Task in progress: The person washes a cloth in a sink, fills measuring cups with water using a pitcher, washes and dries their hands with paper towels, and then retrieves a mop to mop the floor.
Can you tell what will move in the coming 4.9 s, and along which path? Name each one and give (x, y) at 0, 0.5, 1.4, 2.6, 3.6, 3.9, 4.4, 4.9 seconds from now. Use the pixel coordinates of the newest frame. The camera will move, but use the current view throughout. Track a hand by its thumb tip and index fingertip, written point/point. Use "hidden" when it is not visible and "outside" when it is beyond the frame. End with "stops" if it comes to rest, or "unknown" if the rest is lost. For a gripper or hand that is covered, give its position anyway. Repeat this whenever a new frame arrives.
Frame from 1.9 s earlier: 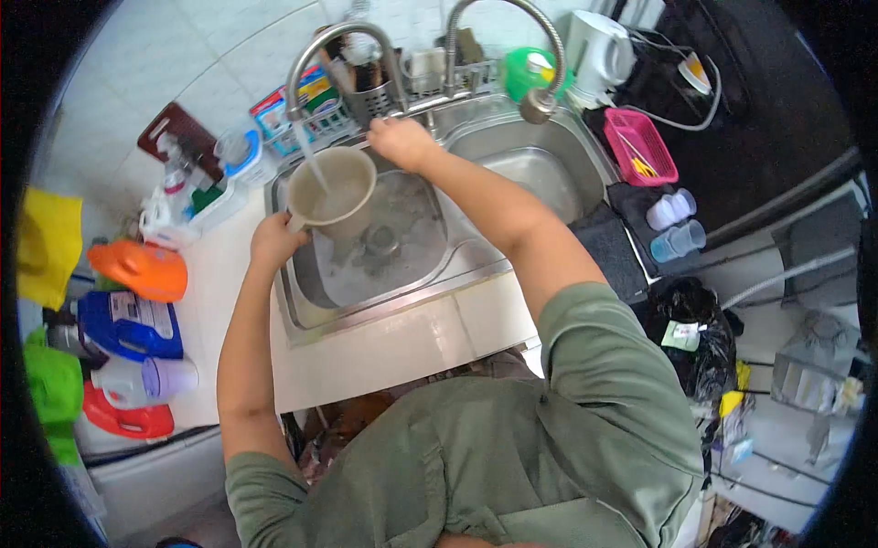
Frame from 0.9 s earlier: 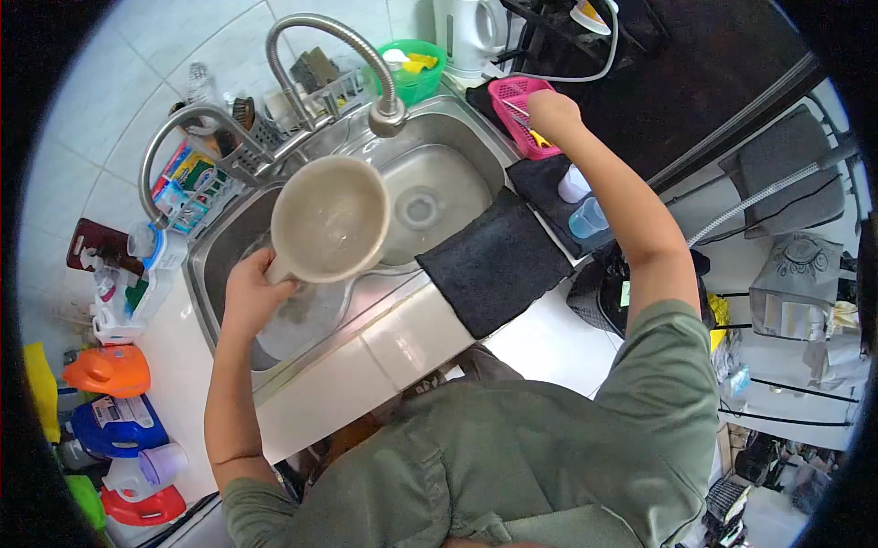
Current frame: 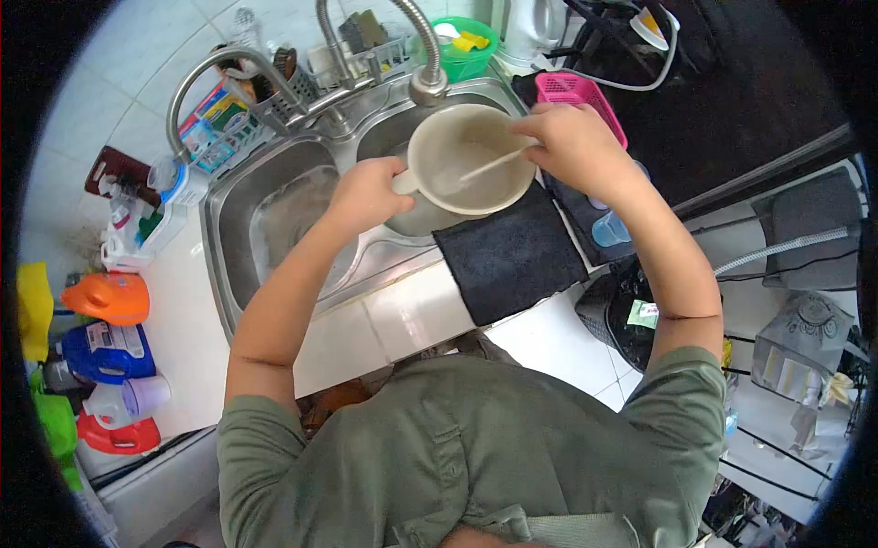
beige plastic pitcher: (471, 160) (292, 206) (166, 249) stops
thin stirring stick: (494, 164) (300, 206) (169, 253) hidden hidden hidden (117, 336) hidden
measuring cup with blue liquid: (609, 232) (609, 232) (609, 232) (617, 227) (505, 258) stops
clear measuring cup: (638, 217) (638, 217) (638, 217) (645, 215) (557, 246) stops
left hand: (406, 204)/(401, 180) (253, 270)/(246, 250) (149, 290)/(141, 275) (620, 247)/(612, 204) (520, 281)/(472, 230) (323, 222)/(296, 200) (142, 358)/(116, 351) (205, 301)/(205, 278)
right hand: (538, 143)/(533, 124) (475, 203)/(471, 185) (324, 216)/(328, 206) (634, 228)/(663, 200) (563, 263)/(597, 217) (482, 251)/(493, 245) (231, 334)/(218, 305) (239, 297)/(238, 268)

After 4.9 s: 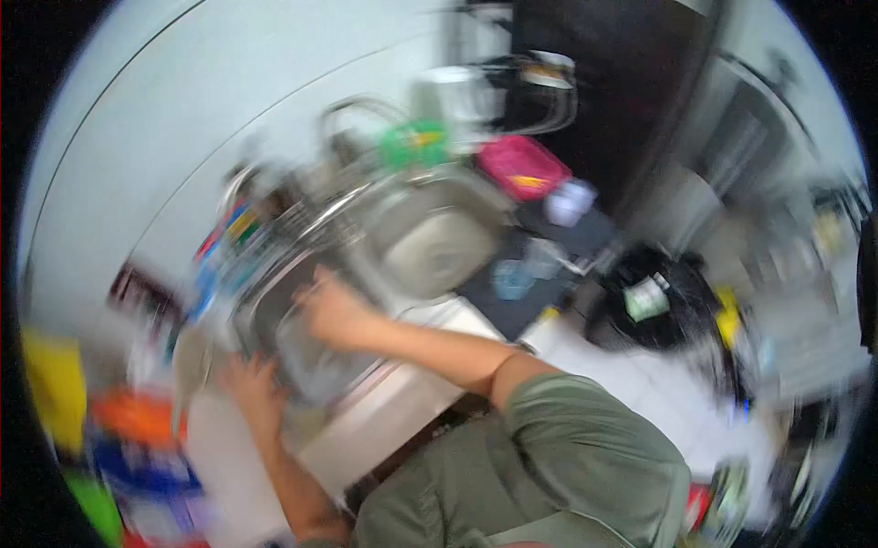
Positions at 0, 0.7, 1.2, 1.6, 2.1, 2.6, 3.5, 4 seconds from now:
left hand: (271, 378)/(268, 358) (535, 266)/(533, 240) (736, 300)/(744, 283) (761, 314)/(763, 312) (777, 364)/(780, 362) (776, 358)/(776, 355) (764, 365)/(764, 360) (764, 356)/(764, 353)
right hand: (313, 356)/(305, 336) (628, 363)/(620, 345) (714, 418)/(715, 417) (730, 441)/(729, 445) (735, 452)/(731, 453) (768, 457)/(765, 457) stops

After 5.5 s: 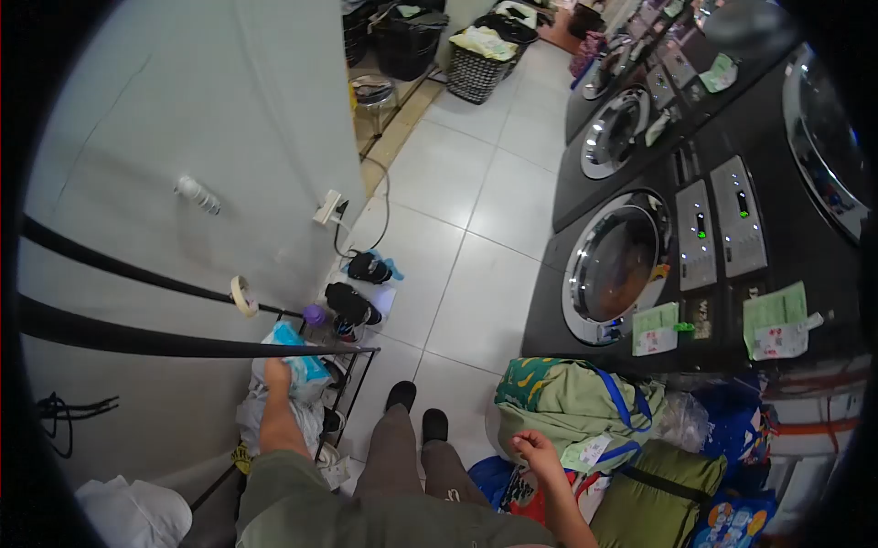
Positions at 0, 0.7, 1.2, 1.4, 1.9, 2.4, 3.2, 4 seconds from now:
white paper towel: hidden (253, 367) (505, 268) (590, 178) (578, 60) (582, 34) (590, 25) (587, 3)
left hand: (284, 363)/(280, 359) (233, 373)/(218, 366) (482, 252)/(486, 241) (595, 186)/(591, 161) (551, 42)/(558, 48) (569, 19)/(573, 24) (581, 16)/(586, 27) outside
right hand: (517, 438)/(515, 436) (510, 399)/(508, 397) (542, 231)/(523, 234) (595, 139)/(582, 141) (569, 25)/(578, 25) outside (594, 27)/(595, 35) (588, 17)/(589, 13)

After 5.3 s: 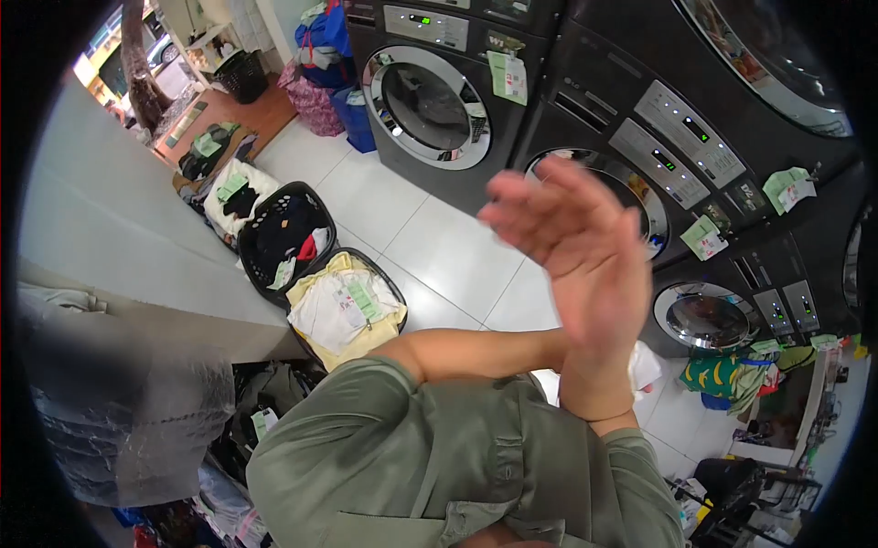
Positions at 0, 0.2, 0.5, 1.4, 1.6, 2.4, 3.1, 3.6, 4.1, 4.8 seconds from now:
white paper towel: (642, 370) (604, 329) (559, 274) (630, 269) (622, 246) (647, 346) (719, 427) (723, 487) (754, 491) (774, 440)
left hand: (611, 310)/(628, 333) (584, 287)/(618, 315) (543, 228)/(595, 248) (611, 235)/(650, 236) (612, 268)/(624, 223) (640, 311)/(639, 345) (732, 405)/(725, 418) (752, 401)/(748, 402) (773, 431)/(773, 427) (764, 395)/(760, 393)
right hand: (657, 219)/(547, 166) (554, 333)/(495, 280) (558, 275)/(570, 245) (645, 241)/(623, 239) (623, 239)/(612, 220) (630, 310)/(621, 269) (719, 430)/(721, 429) (725, 483)/(724, 485) (756, 486)/(755, 487) (777, 438)/(774, 438)

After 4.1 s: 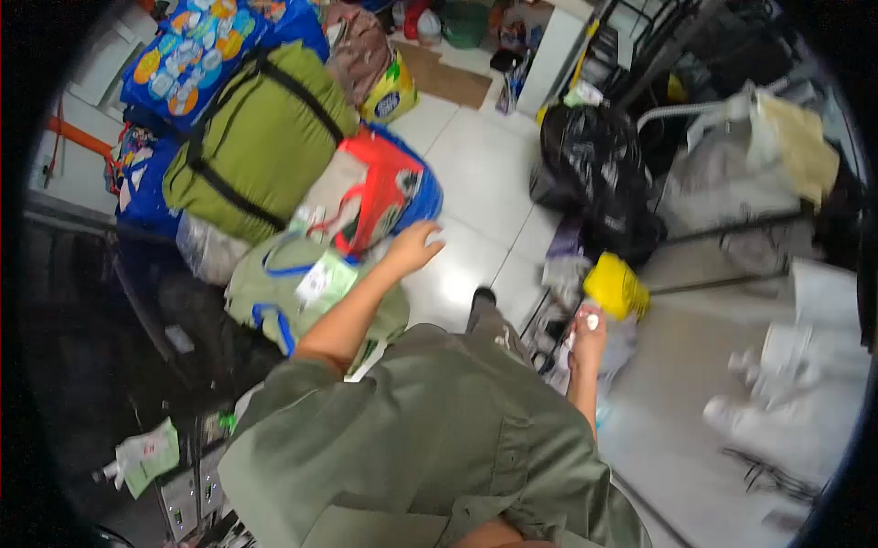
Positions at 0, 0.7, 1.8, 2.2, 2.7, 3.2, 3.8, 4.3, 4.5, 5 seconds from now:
white paper towel: (591, 321) (514, 84) hidden hidden hidden hidden hidden hidden hidden hidden
left hand: (440, 247)/(435, 234) (391, 175)/(388, 184) (532, 193)/(532, 203) (516, 273)/(522, 279) (452, 488)/(457, 483) (456, 529)/(467, 526) outside outside outside outside
right hand: (579, 313)/(584, 312) (512, 71)/(510, 79) (403, 56)/(409, 60) (412, 134)/(415, 133) (373, 297)/(376, 288) (317, 460)/(318, 451) outside outside outside outside

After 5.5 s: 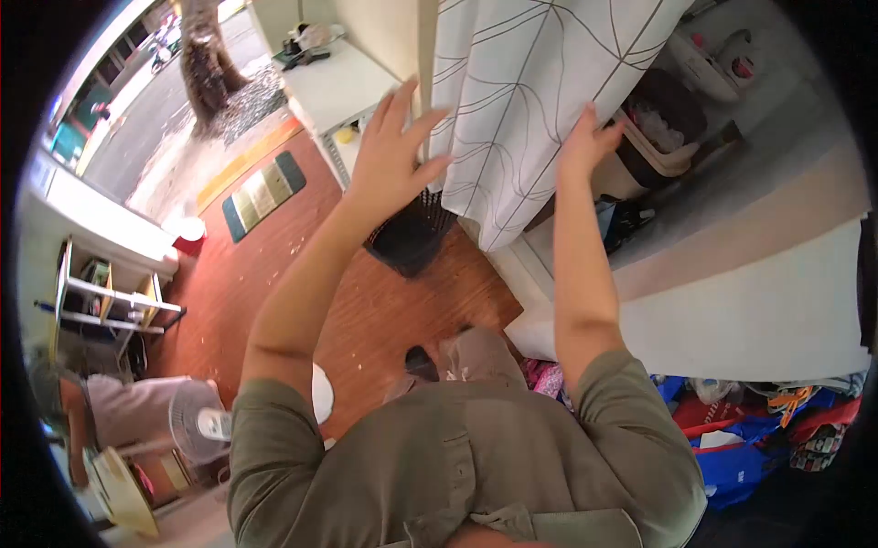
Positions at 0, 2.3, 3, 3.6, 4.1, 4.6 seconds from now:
white patterned curtain: (535, 103) hidden (464, 40) hidden hidden hidden
teal spin mop: hidden hidden (519, 544) outside outside outside

